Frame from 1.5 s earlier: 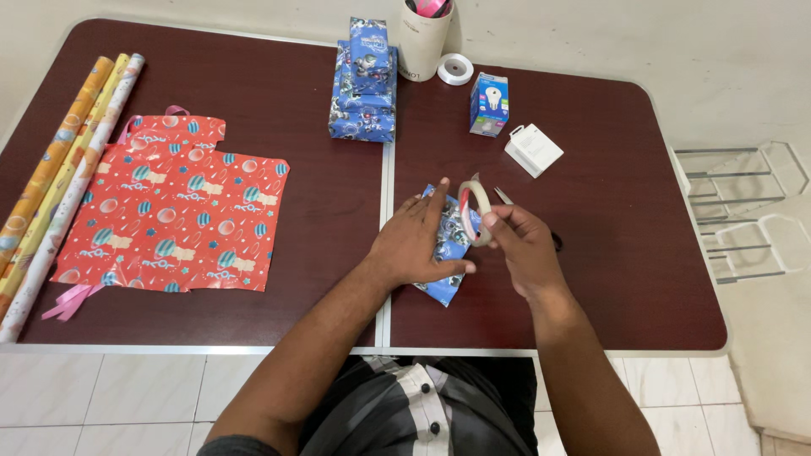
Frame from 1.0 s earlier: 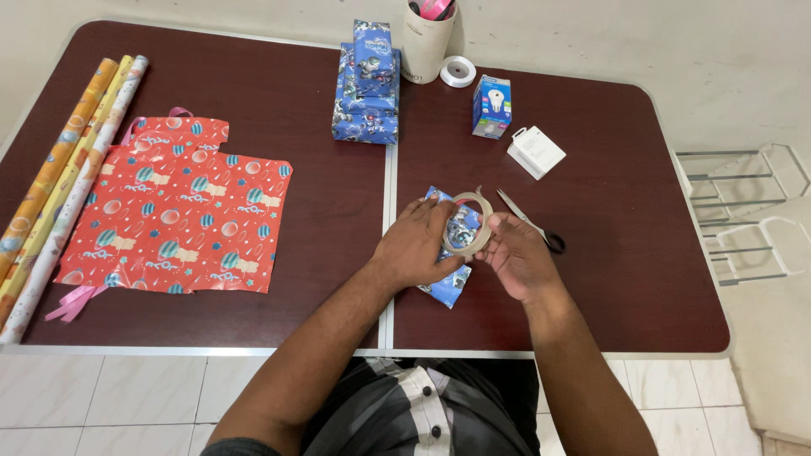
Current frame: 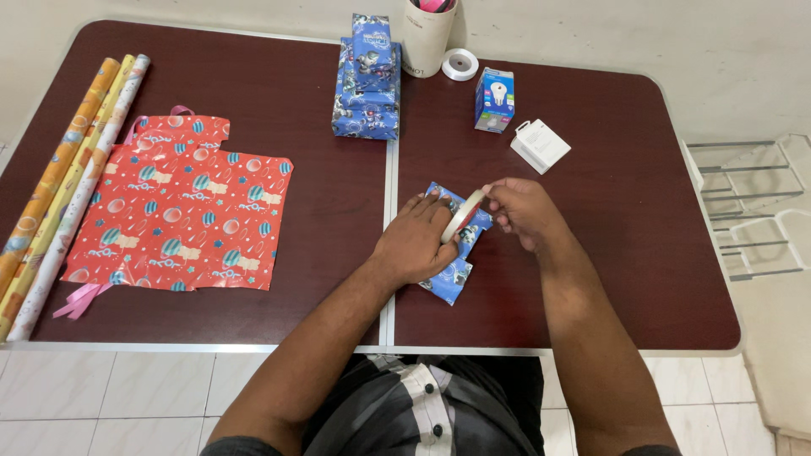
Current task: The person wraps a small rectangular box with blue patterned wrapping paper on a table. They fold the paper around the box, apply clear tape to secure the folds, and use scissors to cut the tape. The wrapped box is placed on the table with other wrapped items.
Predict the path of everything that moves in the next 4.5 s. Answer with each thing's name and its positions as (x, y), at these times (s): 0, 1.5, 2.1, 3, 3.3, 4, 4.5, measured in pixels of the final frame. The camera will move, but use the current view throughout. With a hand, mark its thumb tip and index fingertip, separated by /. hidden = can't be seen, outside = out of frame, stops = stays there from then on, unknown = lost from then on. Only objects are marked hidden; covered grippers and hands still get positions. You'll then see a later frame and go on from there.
left hand: (454, 237)/(445, 213) (453, 235)/(445, 221) (455, 235)/(445, 222) (457, 234)/(456, 221) (457, 232)/(455, 216) (442, 251)/(453, 220) (442, 248)/(446, 230)
right hand: (487, 188)/(485, 197) (474, 200)/(474, 205) (475, 201)/(473, 204) (474, 201)/(474, 190) (476, 206)/(475, 201) (472, 234)/(470, 214) (473, 230)/(471, 216)

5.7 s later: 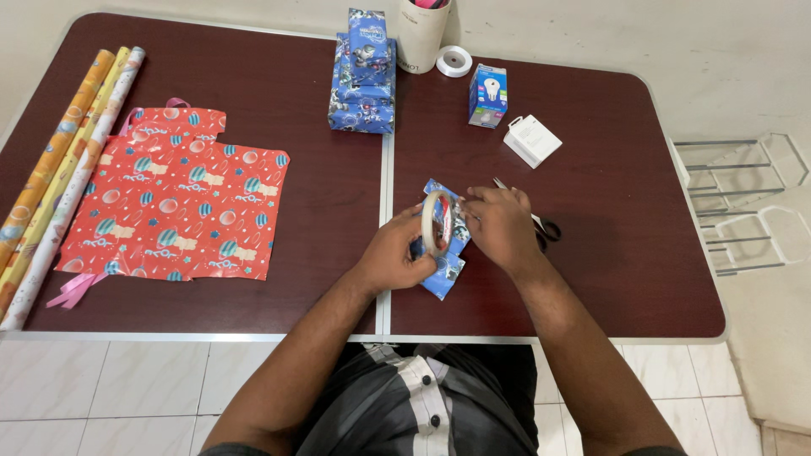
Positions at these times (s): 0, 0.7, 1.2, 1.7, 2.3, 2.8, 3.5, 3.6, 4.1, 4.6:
roll of clear tape: (437, 223) (439, 226) (440, 227) (439, 225) (435, 211) (452, 209) (455, 186) stops
left hand: (430, 256)/(440, 244) (428, 259)/(440, 250) (428, 261)/(440, 247) (438, 257)/(447, 247) (447, 219)/(450, 224) (452, 209)/(464, 215) (463, 184)/(467, 177) (467, 182)/(471, 175) stops
right hand: (464, 213)/(462, 204) (466, 227)/(459, 214) (465, 231)/(462, 213) (465, 232)/(460, 222) (464, 232)/(461, 221) (464, 234)/(463, 221) (464, 232)/(464, 220) (464, 232)/(465, 220) (468, 228)/(471, 206) (475, 230)/(476, 209)

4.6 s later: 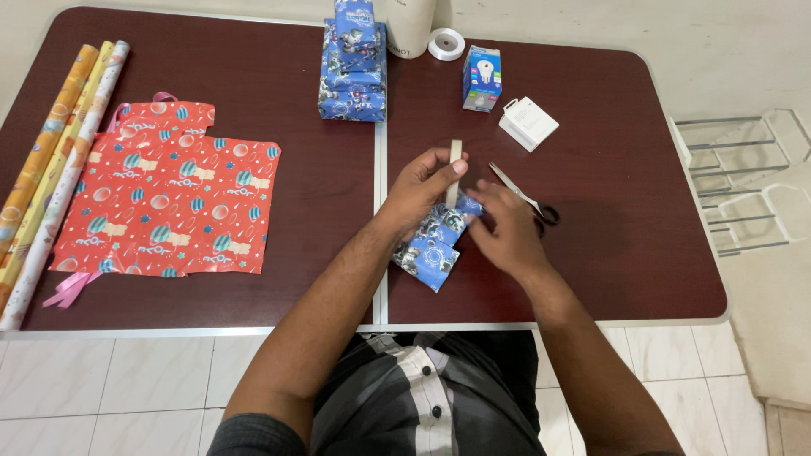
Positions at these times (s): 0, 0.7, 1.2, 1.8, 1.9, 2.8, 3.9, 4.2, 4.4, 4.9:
roll of clear tape: (454, 172) (455, 171) (457, 171) (460, 172) (459, 173) (455, 172) (459, 173) (453, 166) (444, 157) (423, 154)
black-handled scissors: (527, 200) (524, 203) (527, 205) (527, 218) (528, 219) (503, 231) (504, 228) (503, 224) (514, 213) (527, 215)
left hand: (460, 163)/(466, 159) (465, 160)/(467, 161) (466, 159)/(469, 163) (470, 159)/(469, 164) (468, 160)/(468, 163) (464, 158)/(465, 161) (468, 159)/(469, 163) (461, 151)/(464, 152) (448, 141)/(453, 143) (417, 133)/(429, 139)
right hand: (470, 218)/(470, 195) (533, 240)/(550, 220) (519, 235)/(546, 240) (538, 242)/(548, 240) (541, 241)/(546, 238) (523, 256)/(531, 250) (523, 246)/(525, 247) (522, 243)/(525, 242) (527, 231)/(534, 235) (537, 241)/(552, 237)

